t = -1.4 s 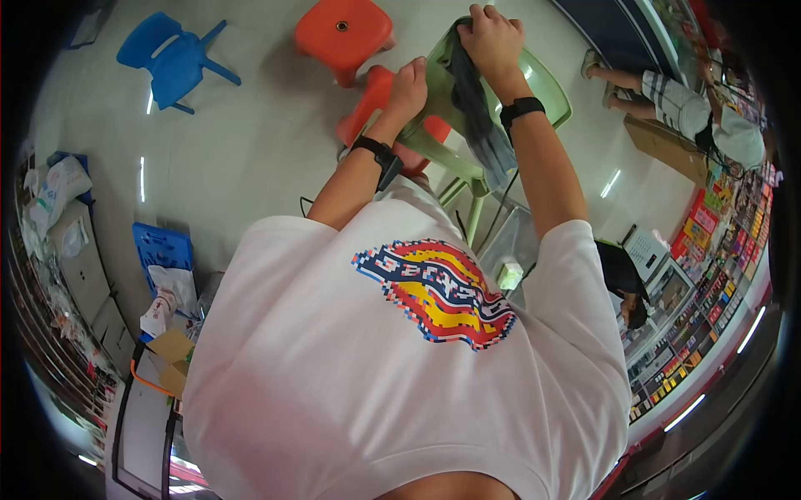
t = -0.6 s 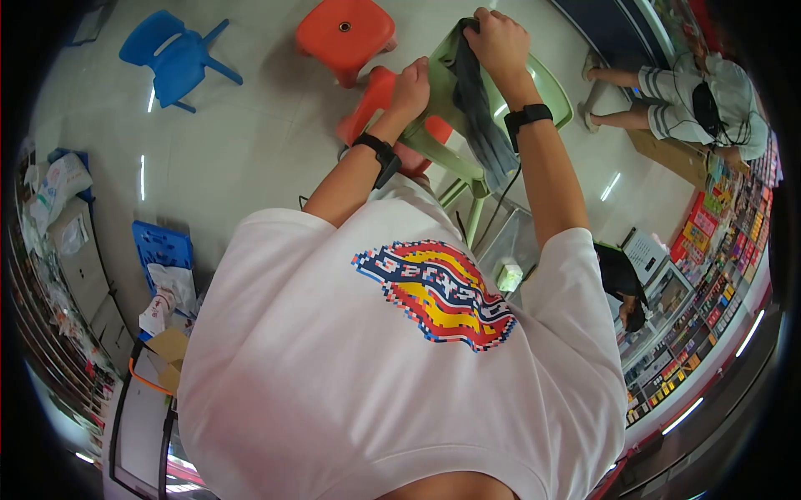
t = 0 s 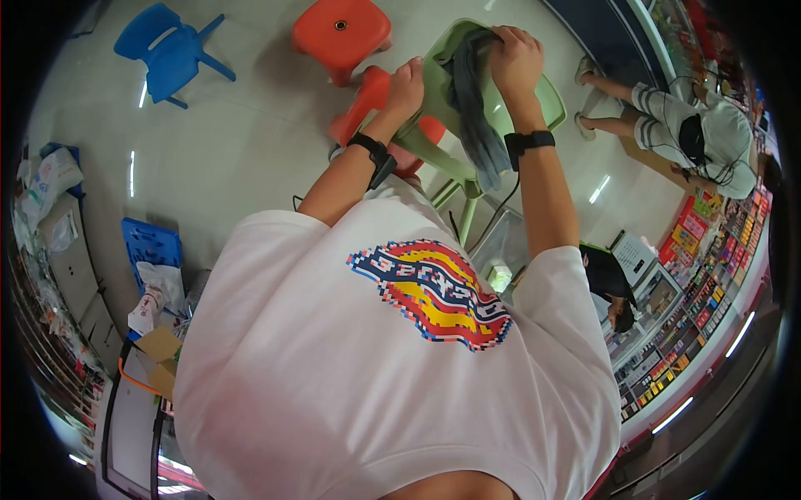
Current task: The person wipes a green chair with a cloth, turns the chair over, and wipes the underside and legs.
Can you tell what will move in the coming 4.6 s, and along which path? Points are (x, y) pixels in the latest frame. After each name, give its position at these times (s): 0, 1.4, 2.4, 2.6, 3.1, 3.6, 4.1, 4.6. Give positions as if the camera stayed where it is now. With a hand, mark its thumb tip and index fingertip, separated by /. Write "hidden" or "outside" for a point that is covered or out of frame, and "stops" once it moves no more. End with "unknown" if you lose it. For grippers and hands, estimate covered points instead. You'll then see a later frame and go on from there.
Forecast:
grey cloth: (472, 100) (476, 107) (499, 123) (498, 120) (500, 124) (494, 132) (488, 114) (488, 111)
right hand: (493, 37)/(494, 29) (492, 48)/(504, 40) (558, 115)/(565, 109) (559, 114)/(566, 111) (544, 135)/(550, 137) (524, 152)/(530, 155) (532, 129)/(526, 133) (533, 126)/(524, 143)

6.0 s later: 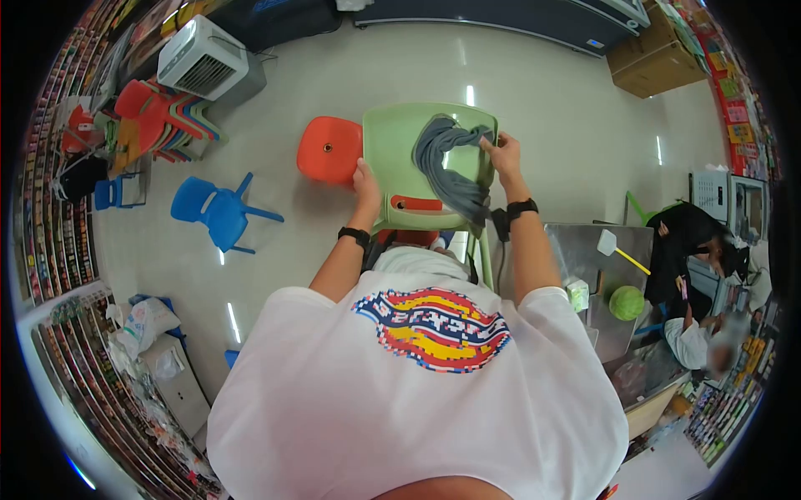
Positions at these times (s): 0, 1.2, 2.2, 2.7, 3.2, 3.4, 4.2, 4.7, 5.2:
green plastic chair: (419, 169) (420, 165) (430, 162) stops
grey cloth: (438, 157) (428, 158) (446, 149) (448, 144) (471, 123) (441, 125) (436, 171) (488, 139) (475, 172)
left hand: (359, 159)/(371, 159) (359, 153)/(373, 159) stops
right hand: (479, 138)/(484, 138) (483, 124)/(487, 129) (420, 163)/(420, 134) (426, 147)/(433, 125) (461, 125)/(476, 115) (422, 120)/(435, 104) (391, 190)/(383, 171) (477, 145)/(491, 131) (460, 188)/(463, 168)

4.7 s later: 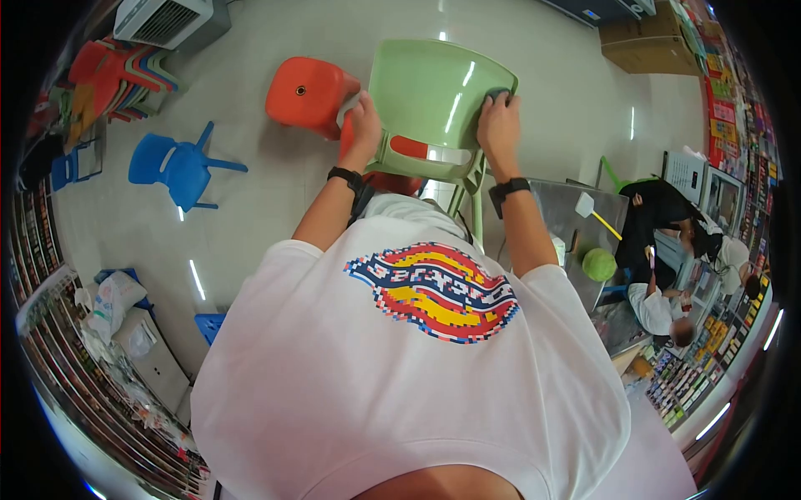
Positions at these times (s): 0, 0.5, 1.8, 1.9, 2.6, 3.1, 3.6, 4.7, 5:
grey cloth: (497, 96) (481, 128) (486, 137) (486, 136) (506, 147) (475, 91) (429, 77) (495, 158) (494, 212)
left hand: (365, 91)/(377, 100) (357, 95)/(371, 102) (357, 93)/(370, 102) (358, 94)/(370, 105) (356, 94)/(365, 110) (361, 91)/(373, 100) (364, 87)/(374, 97) (368, 105)/(365, 114) (353, 191)/(344, 194)
right hand: (486, 101)/(502, 89) (465, 143)/(470, 124) (488, 159)/(485, 148) (489, 160)/(485, 148) (514, 146)/(519, 136) (494, 88)/(496, 74) (403, 88)/(393, 64) (506, 143)/(506, 148) (497, 203)/(501, 207)

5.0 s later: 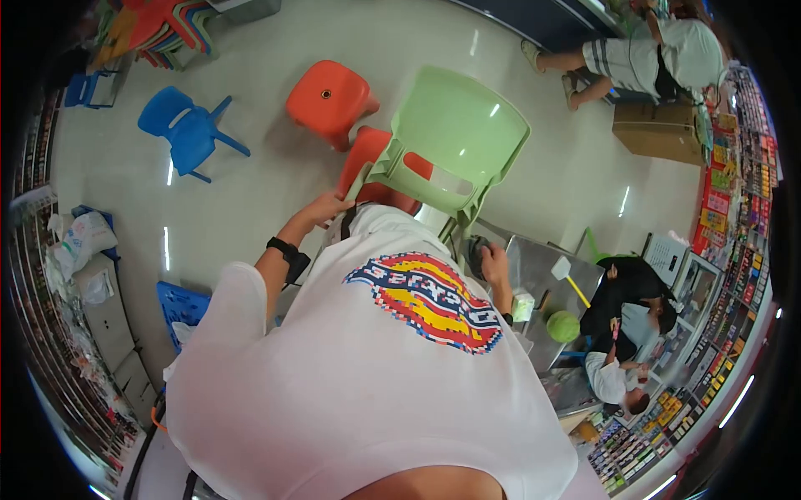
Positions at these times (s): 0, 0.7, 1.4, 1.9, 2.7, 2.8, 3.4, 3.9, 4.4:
green plastic chair: (453, 140) (448, 144) (442, 150) (449, 150) (448, 149) (448, 145) (438, 141) (428, 145) (428, 145)
grey cloth: (478, 254) (486, 248) (407, 119) (403, 134) (475, 195) (474, 206) (394, 165) (442, 196) (451, 194)
left hand: (355, 201)/(344, 201) (356, 213)/(349, 199) (371, 132)/(389, 129) (379, 132)/(395, 140) (387, 149)/(393, 152) (376, 149)/(380, 150) (368, 163)/(366, 143) (429, 206)/(439, 173) (430, 199)/(426, 195)
right hand: (483, 246)/(486, 250) (495, 241)/(492, 241) (395, 145)/(394, 141) (395, 167)/(393, 161) (476, 200)/(481, 199) (475, 196)/(479, 195) (396, 167)/(405, 159) (472, 214)/(453, 181) (466, 206)/(474, 185)

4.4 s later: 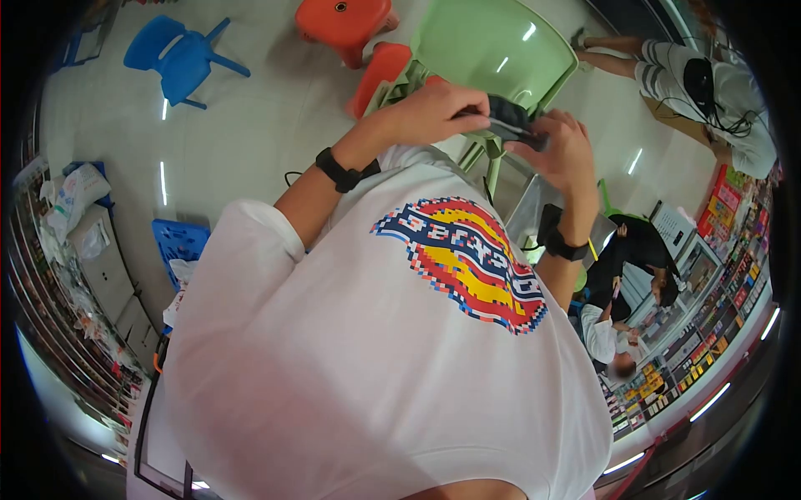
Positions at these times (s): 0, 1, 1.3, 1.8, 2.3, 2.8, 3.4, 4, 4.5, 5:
grey cloth: (507, 120) (450, 91) (423, 91) (429, 95) (430, 96) (404, 94) (410, 92) (422, 87) (423, 99) (606, 170)
left hand: (484, 123)/(477, 117) (403, 74)/(415, 69) (389, 67)/(410, 76) (390, 64)/(415, 81) (394, 63)/(415, 80) (397, 60)/(420, 76) (401, 63)/(418, 79) (410, 69)/(417, 71) (409, 71)/(413, 75) (412, 63)/(411, 70)
right hand: (521, 137)/(532, 115) (409, 79)/(410, 82) (404, 79)/(401, 66) (395, 94)/(392, 78) (390, 95)/(387, 83) (407, 76)/(400, 72) (411, 74)/(407, 66) (417, 67)/(416, 63) (430, 77)/(424, 77) (636, 215)/(631, 189)

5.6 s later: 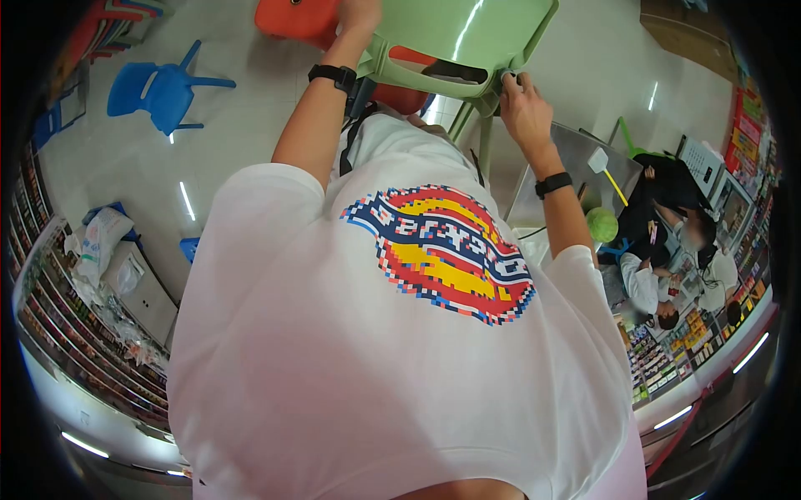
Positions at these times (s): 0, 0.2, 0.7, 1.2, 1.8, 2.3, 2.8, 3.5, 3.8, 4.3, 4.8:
grey cloth: (509, 79) (504, 83) (507, 74) (511, 78) (511, 73) (518, 77) (513, 87) (503, 91) (498, 93) (500, 93) (517, 94)
left hand: outside outside outside outside outside outside outside outside (363, 77)/(341, 47) (348, 125)/(343, 123) (352, 125)/(351, 121)
right hand: (506, 91)/(508, 81) (508, 84)/(506, 73) (489, 73)/(515, 61) (493, 80)/(518, 62) (503, 68)/(522, 63) (501, 72)/(516, 69) (498, 84)/(521, 72) (493, 94)/(501, 85) (492, 97)/(500, 88) (491, 100)/(504, 104) (528, 94)/(530, 100)

